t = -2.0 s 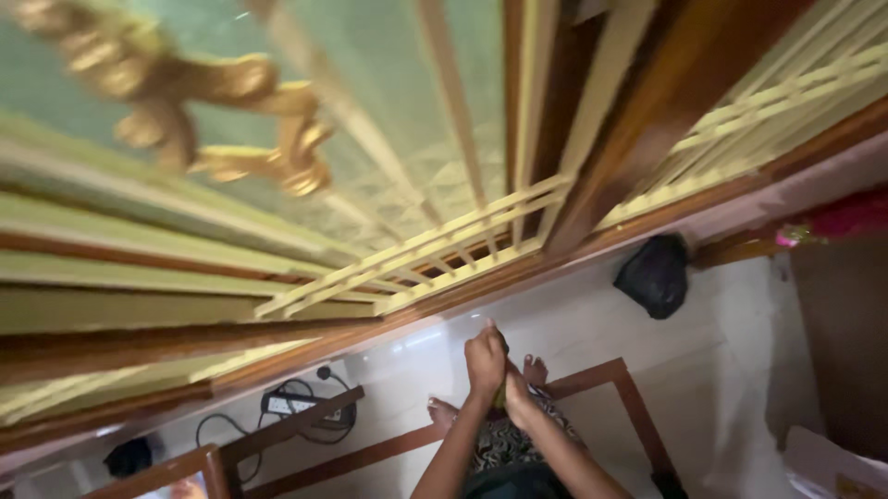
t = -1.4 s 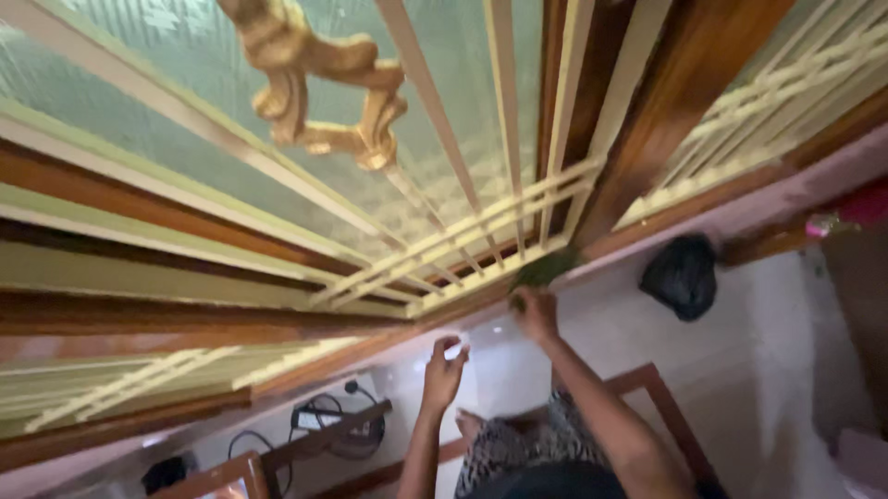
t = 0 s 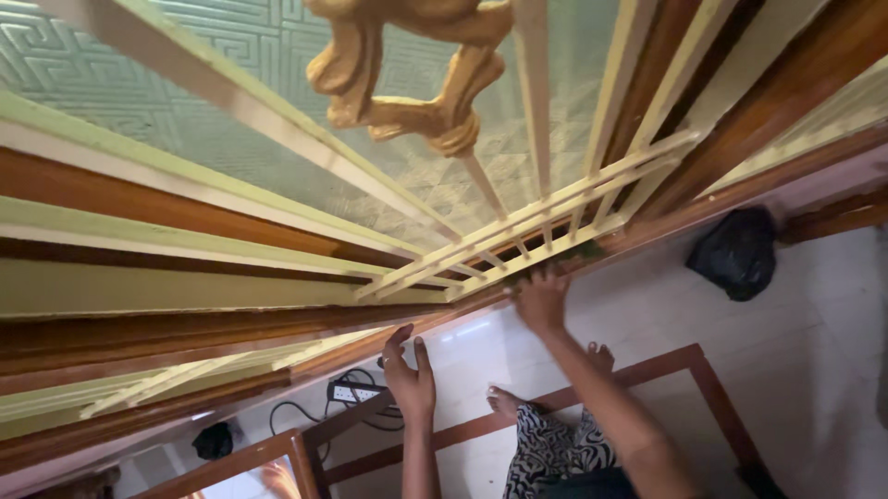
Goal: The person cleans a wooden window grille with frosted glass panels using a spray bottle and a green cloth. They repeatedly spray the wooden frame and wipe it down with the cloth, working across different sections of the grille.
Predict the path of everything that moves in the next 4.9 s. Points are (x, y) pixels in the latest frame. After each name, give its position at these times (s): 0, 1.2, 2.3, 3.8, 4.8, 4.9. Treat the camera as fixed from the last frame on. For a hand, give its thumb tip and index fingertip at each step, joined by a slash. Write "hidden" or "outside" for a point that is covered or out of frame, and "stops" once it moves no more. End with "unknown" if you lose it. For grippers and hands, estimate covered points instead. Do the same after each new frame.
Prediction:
green cloth: (562, 263) (505, 284) (479, 293) (575, 257) (574, 256) (586, 253)
left hand: (416, 339)/(408, 329) (397, 326)/(397, 327) (462, 346)/(459, 345) (537, 297)/(529, 299) (572, 296)/(572, 256) (589, 285)/(587, 245)
right hand: (510, 295)/(521, 287) (462, 313)/(456, 303) (456, 330)/(454, 314) (568, 279)/(557, 263) (579, 296)/(565, 279) (597, 297)/(583, 278)

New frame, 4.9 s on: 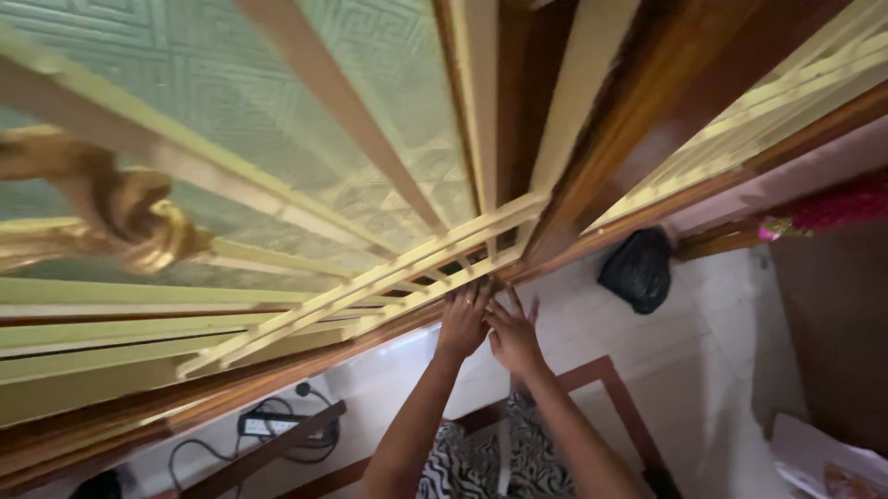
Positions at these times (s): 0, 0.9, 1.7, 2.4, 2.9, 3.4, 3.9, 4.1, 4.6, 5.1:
green cloth: (484, 287) (494, 304) (485, 323) (442, 304) (420, 348) outside hidden hidden hidden hidden
left hand: (488, 319)/(485, 278) (496, 314)/(499, 284) (478, 318)/(475, 310) (410, 356)/(408, 320) (403, 361)/(390, 330) unknown
right hand: (494, 332)/(481, 312) (498, 342)/(496, 331) (495, 306)/(499, 297) (432, 337)/(428, 313) (396, 370)/(406, 337) (294, 378)/(359, 292) unknown

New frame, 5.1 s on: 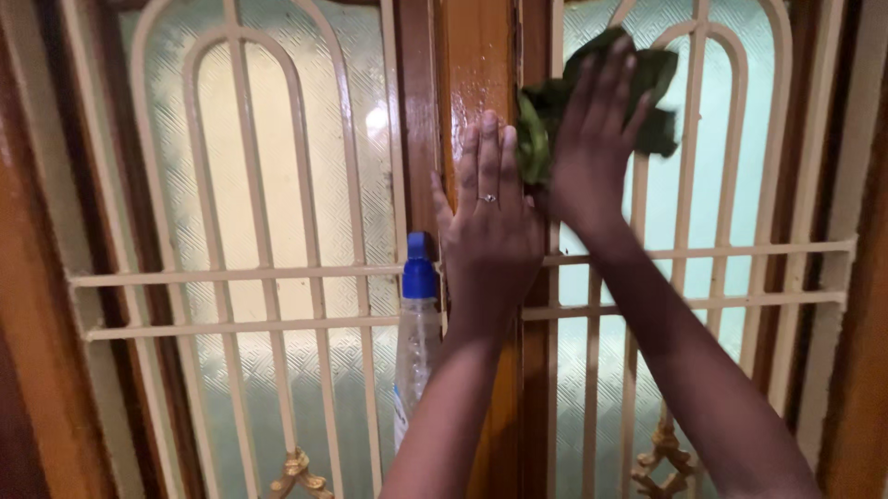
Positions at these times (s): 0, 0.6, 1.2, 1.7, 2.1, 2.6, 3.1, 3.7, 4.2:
green cloth: (590, 111) (577, 176) (558, 407) outside (548, 376) (594, 433) (564, 427) (531, 348) (536, 421)
left hand: (523, 193)/(504, 131) (528, 215)/(506, 149) (562, 415)/(519, 351) outside outside outside outside outside outside
right hand: (529, 129)/(601, 63) (538, 204)/(569, 138) (509, 451)/(521, 400) outside/(520, 495) (549, 412)/(519, 371) (567, 428)/(601, 407) (564, 441)/(558, 413) (554, 367)/(544, 364) (552, 451)/(541, 427)

